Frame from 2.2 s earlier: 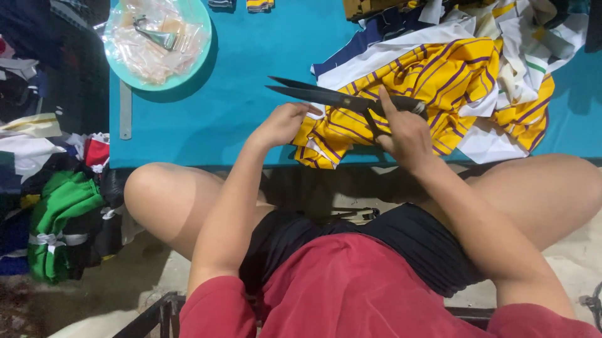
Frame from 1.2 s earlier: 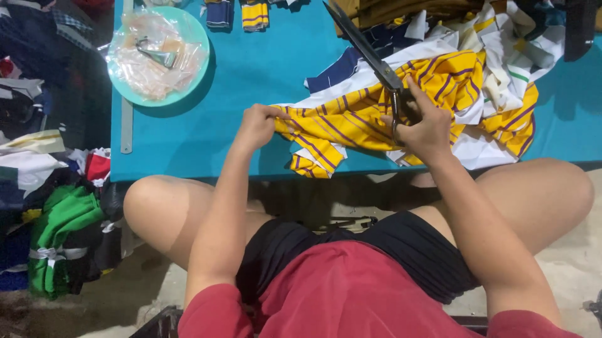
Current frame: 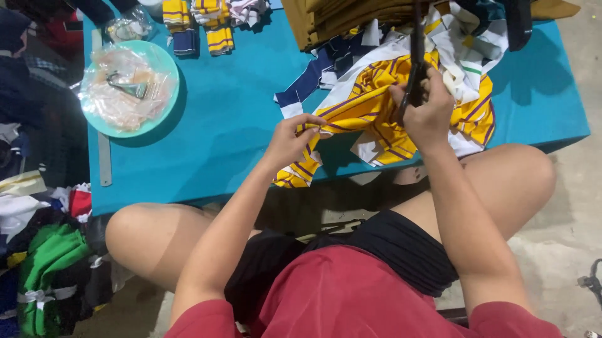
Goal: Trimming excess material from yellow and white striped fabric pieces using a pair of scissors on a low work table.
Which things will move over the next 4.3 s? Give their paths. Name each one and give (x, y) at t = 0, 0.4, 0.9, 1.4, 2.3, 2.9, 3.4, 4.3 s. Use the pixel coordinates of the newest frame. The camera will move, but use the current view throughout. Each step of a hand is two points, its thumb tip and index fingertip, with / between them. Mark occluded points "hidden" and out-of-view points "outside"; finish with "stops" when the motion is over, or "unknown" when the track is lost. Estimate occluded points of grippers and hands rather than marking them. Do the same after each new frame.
large black scissors: (416, 68) (430, 89) (352, 176) (332, 179) (329, 177) (328, 176) (326, 173) (325, 169)
left hand: (316, 130)/(326, 120) (305, 120)/(313, 104) (295, 108)/(292, 86) (306, 131)/(296, 88) (314, 138)/(296, 84) (302, 119)/(296, 86) (304, 134)/(297, 87) (307, 141)/(299, 87)
right hand: (389, 85)/(415, 68) (419, 107)/(426, 92) (364, 218)/(355, 185) (336, 220)/(328, 192) (324, 217)/(323, 187) stops

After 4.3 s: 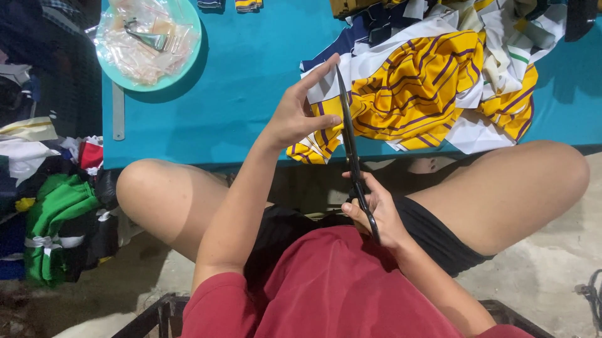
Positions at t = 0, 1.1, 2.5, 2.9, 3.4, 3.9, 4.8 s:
large black scissors: (352, 155) (357, 146) (356, 132) (355, 132) (355, 129) (350, 121) (345, 127)
left hand: (340, 123)/(339, 64) (335, 95)/(337, 82) (338, 100)/(345, 87) (335, 100)/(345, 89) (335, 102)/(349, 94) (335, 98)/(345, 88) (328, 102)/(336, 88)
right hand: (343, 206)/(344, 175) (347, 198)/(347, 164) (345, 176)/(347, 149) (348, 181)/(346, 144) (344, 176)/(350, 145) (341, 166)/(346, 139) (356, 185)/(347, 137)

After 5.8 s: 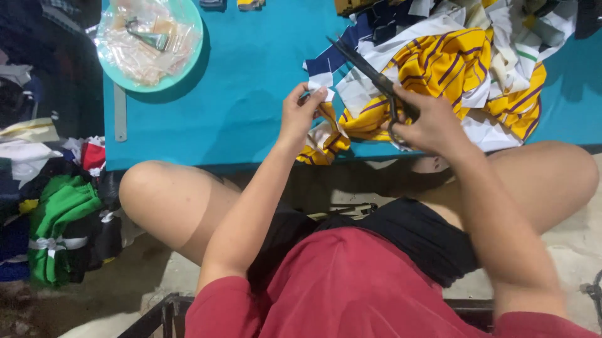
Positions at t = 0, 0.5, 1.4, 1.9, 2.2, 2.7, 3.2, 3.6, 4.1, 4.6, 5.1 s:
large black scissors: (382, 83) (392, 66) (381, 69) stops
narrow yellow striped fabric strip: (325, 117) (333, 124) (292, 105) (356, 139) (339, 123) (346, 131) (347, 131) (328, 146) (332, 142) (342, 132) (359, 136)
left hand: (324, 90)/(321, 90) (327, 97)/(332, 72) (224, 68)/(219, 39) (345, 133)/(368, 120) (312, 96)/(325, 85) (331, 119)/(339, 111) (332, 126)/(349, 108) (317, 127)/(335, 115) (323, 129)/(336, 118) (335, 128)/(349, 104) (317, 131)/(325, 133)
right hand: (393, 126)/(391, 90) (406, 110)/(415, 83) (362, 153)/(359, 154) (366, 140)/(353, 135) (357, 154)/(345, 148) (356, 142)/(343, 135) (354, 141)/(339, 126) (382, 140)/(394, 104) (393, 141)/(372, 127) (344, 131)/(336, 130) (360, 110)/(359, 109)

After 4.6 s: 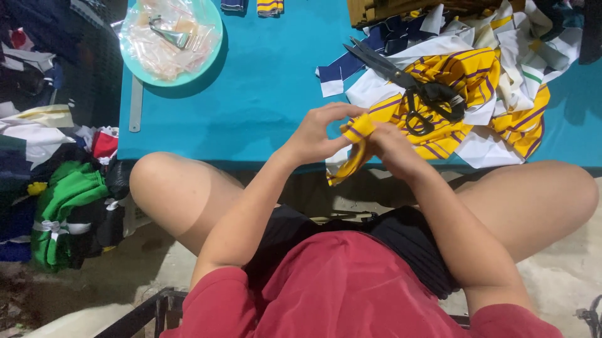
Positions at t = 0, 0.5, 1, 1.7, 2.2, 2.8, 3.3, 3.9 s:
narrow yellow striped fabric strip: (357, 139) (373, 144) (364, 152) (367, 142) (375, 144) (386, 145) (370, 140) (353, 145)
left hand: (350, 134)/(366, 112) (331, 136)/(339, 139) (377, 182)/(365, 167) (361, 170)/(359, 118) (357, 143)/(352, 100) (348, 99)/(345, 72) (355, 70)/(355, 60) (336, 131)/(343, 129)
right hand: (358, 138)/(350, 136) (375, 118)/(374, 117) (344, 142)/(345, 134) (359, 130)/(360, 122) (325, 153)/(333, 151) (363, 143)/(373, 156) (364, 132)/(368, 130) (349, 159)/(359, 121)

